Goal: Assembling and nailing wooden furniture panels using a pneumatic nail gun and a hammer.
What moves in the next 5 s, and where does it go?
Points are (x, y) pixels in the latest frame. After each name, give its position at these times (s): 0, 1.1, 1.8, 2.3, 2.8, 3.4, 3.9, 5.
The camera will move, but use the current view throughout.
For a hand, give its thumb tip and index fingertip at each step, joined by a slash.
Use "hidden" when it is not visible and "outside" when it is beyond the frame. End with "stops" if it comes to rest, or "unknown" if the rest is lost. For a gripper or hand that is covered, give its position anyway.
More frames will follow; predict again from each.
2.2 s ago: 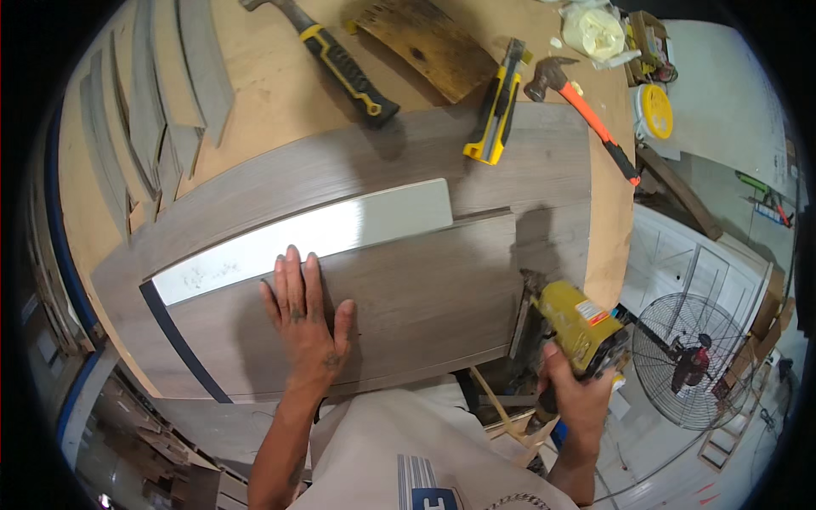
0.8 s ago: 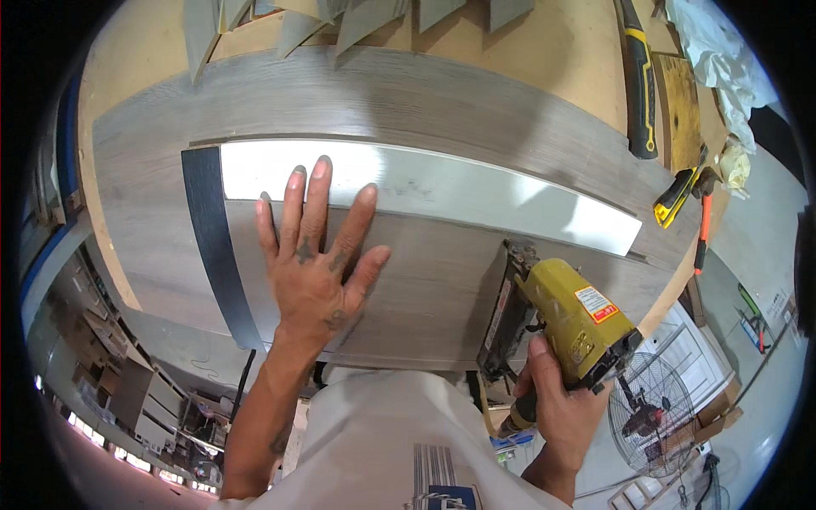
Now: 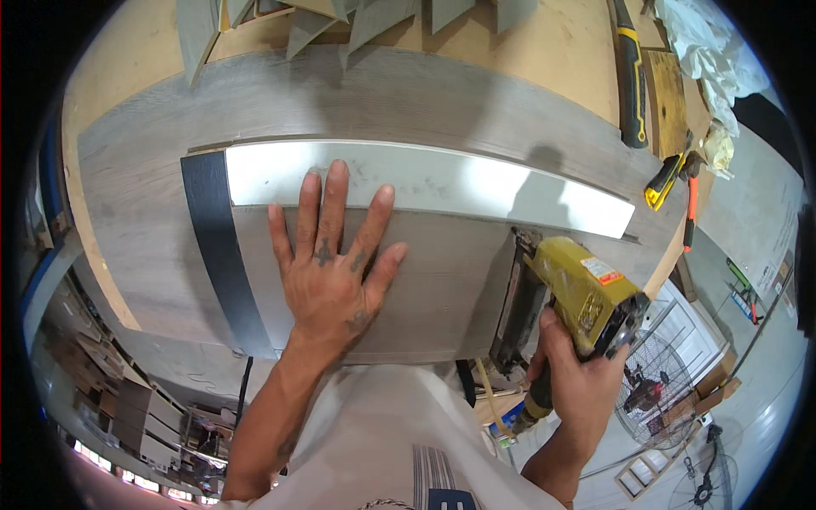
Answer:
yellow pneumatic nail gun: (580, 293) (486, 407) (462, 401) (259, 363) (256, 365) (640, 356) (652, 344) (632, 338)
left hand: (396, 250)/(385, 196) (397, 238)/(390, 183) (280, 316)/(206, 276) (293, 325)/(229, 273) (292, 327)/(226, 274) (427, 310)/(390, 278) (393, 295)/(332, 272) (397, 288)/(332, 275)
right hand: (547, 317)/(551, 317) (463, 422)/(475, 409) (454, 413)/(471, 394) (318, 390)/(301, 361) (311, 395)/(305, 360) (612, 361)/(615, 360) (622, 366)/(631, 346) (602, 370)/(614, 343)

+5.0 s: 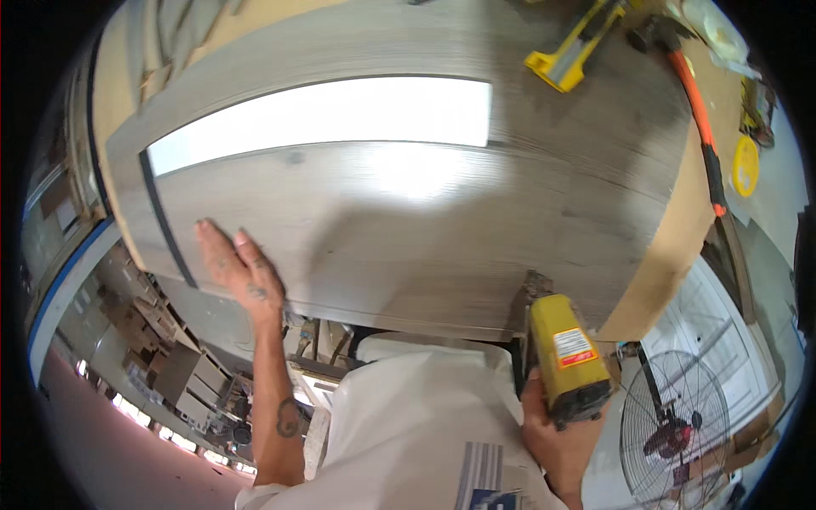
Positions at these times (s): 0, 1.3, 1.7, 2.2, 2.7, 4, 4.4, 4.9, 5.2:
yellow pneumatic nail gun: (565, 351) (666, 271) (666, 271) (666, 271) (666, 271) (666, 271) (666, 271) (666, 271) (700, 245)
gray wood-grain panel: (351, 236) (343, 207) (355, 206) (370, 205) (363, 200) (286, 294) (367, 220) (362, 215) (343, 211)
left hand: (246, 233)/(206, 220) (198, 236)/(189, 238) (229, 252)/(211, 253) (230, 244)/(218, 236) (156, 177)/(174, 176) (132, 335)/(126, 311) (181, 188)/(184, 188) (204, 210)/(192, 201) (218, 232)/(202, 212)
right hand: (521, 393)/(552, 356) (554, 289)/(598, 273) (563, 277)/(598, 259) (566, 274)/(578, 270) (618, 235)/(628, 231) (645, 452)/(644, 408) (624, 224)/(609, 249) (551, 247)/(583, 229) (631, 215)/(685, 214)

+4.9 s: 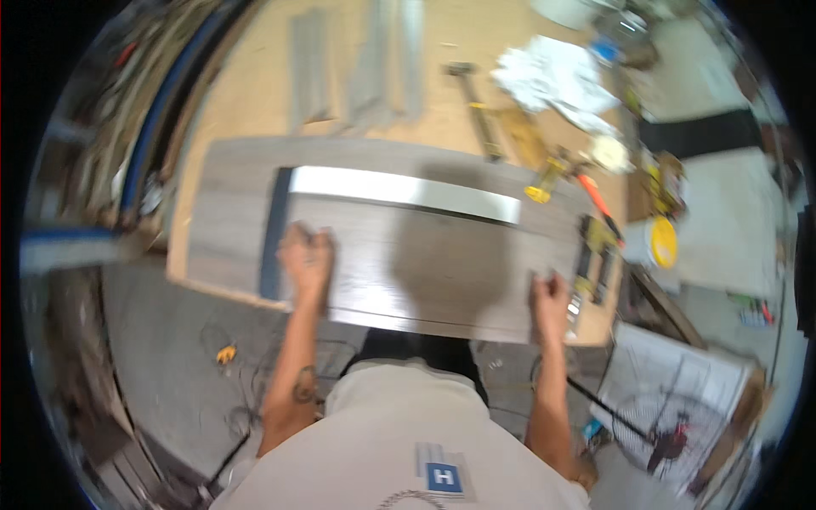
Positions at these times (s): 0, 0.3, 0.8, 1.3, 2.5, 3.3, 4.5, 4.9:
yellow pneumatic nail gun: (594, 252) (605, 246) (696, 273) (686, 259) (615, 367) (627, 316) (585, 373) (586, 388)
white cloth rag: (555, 79) (555, 79) (555, 79) (555, 79) (556, 57) (529, 29) stops
left hand: (317, 236)/(295, 231) (358, 240)/(338, 228) (631, 319)/(626, 268) (589, 363)/(598, 311) (534, 88)/(532, 76) (290, 134)/(288, 127) (312, 122)/(308, 123) (313, 119)/(305, 118)
right hand: (535, 279)/(548, 273) (571, 259)/(599, 249) (675, 291)/(662, 289) (651, 284)/(641, 273) (622, 392)/(615, 368) (624, 352)/(610, 361) (598, 395)/(588, 380) (599, 405)/(581, 413)

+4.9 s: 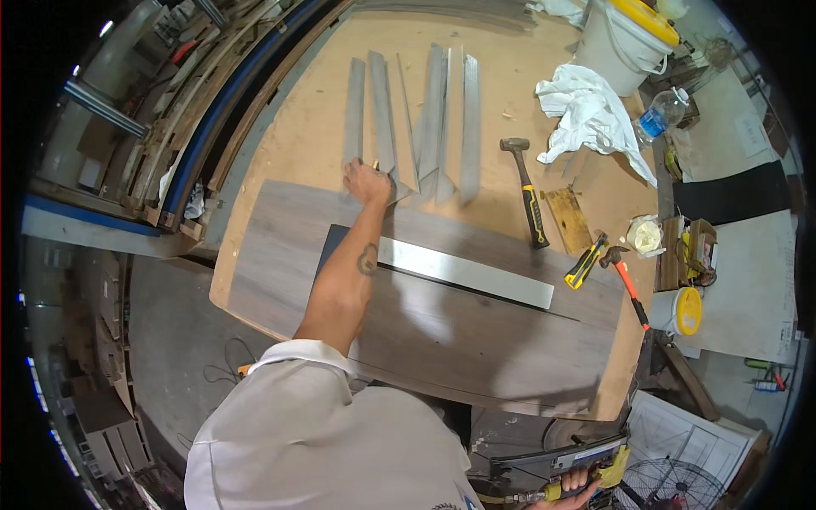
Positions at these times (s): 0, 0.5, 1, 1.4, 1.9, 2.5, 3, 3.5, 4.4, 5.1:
yellow pneumatic nail gun: (590, 464) (589, 476) (597, 476) (616, 441) (606, 363) (600, 352) (600, 352) (600, 352) (600, 352) (607, 358)
gray wood-grain panel: (453, 342) (453, 342) (453, 342) (453, 342) (453, 342) (445, 335) (442, 334) (423, 332) stops
orange strip of nails: hidden hidden hidden hidden hidden hidden hidden hidden (381, 199) (390, 227)
left hand: (377, 174)/(369, 172) (374, 173)/(371, 167) (371, 177)/(378, 155) (370, 174)/(373, 149) (382, 197)/(382, 178) (375, 375)/(397, 358) (379, 345)/(389, 322) (381, 184)/(388, 155) (374, 201)/(369, 170) (385, 237)/(388, 209)
right hand: (600, 479)/(583, 484) (598, 490)/(594, 472) (605, 494)/(595, 486) (624, 457)/(614, 453) (614, 363)/(623, 362) (554, 381)/(575, 375) (547, 368)/(568, 360) (446, 246)/(453, 234) (539, 304)/(539, 298) (613, 362)/(617, 357)

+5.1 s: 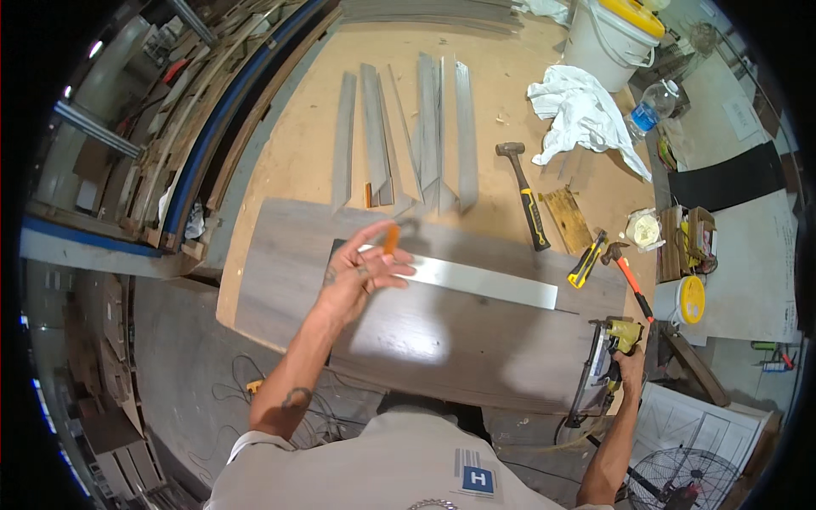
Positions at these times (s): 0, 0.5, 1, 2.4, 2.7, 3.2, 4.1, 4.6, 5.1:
yellow pneumatic nail gun: (612, 351) (678, 404) (687, 453) (680, 486) (684, 477) (657, 458) (582, 465) (559, 458) (550, 456)
gray wood-grain panel: (453, 347) (453, 347) (453, 347) (453, 347) (453, 347) (453, 347) (484, 345) stops
orange strip of nails: (390, 238) (636, 415) (700, 467) (678, 498) (676, 440) hidden hidden hidden hidden
left hand: (386, 249)/(387, 222) (629, 424)/(630, 419) (689, 480)/(690, 470) (673, 505)/(673, 498) outside/(643, 447) (613, 436)/(613, 379) (531, 408)/(559, 392) (544, 406)/(558, 397) (515, 411)/(562, 379)
right hand: (618, 354)/(623, 349) (670, 406)/(665, 389) (669, 451)/(675, 430) (660, 486)/(646, 497) (662, 471)/(659, 475) (652, 465)/(641, 470) (562, 478)/(571, 468) (541, 469)/(556, 452) (533, 480)/(556, 444)

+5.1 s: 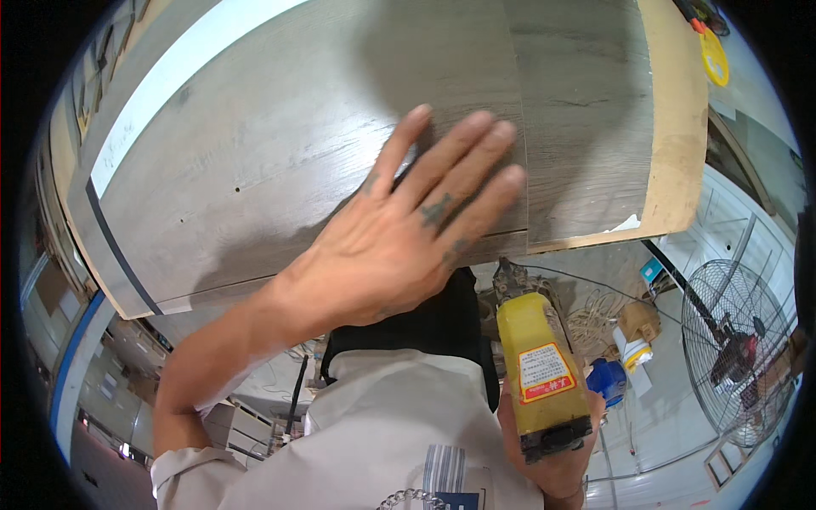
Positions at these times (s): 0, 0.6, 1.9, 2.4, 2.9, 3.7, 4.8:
yellow pneumatic nail gun: (538, 363) (546, 352) (629, 228) (639, 224) (636, 7) (656, 33) outside
left hand: (436, 269)/(523, 175) (413, 280)/(483, 184) (348, 292)/(359, 225) (352, 287)/(362, 231) (347, 275)/(367, 234) (346, 279)/(366, 246) (338, 284)/(361, 229)
right hand: (500, 427)/(546, 346) (505, 397)/(541, 354) (574, 286)/(596, 248) (581, 284)/(609, 245) (615, 22)/(622, 49) (628, 47)/(634, 71) (621, 25)/(629, 32)

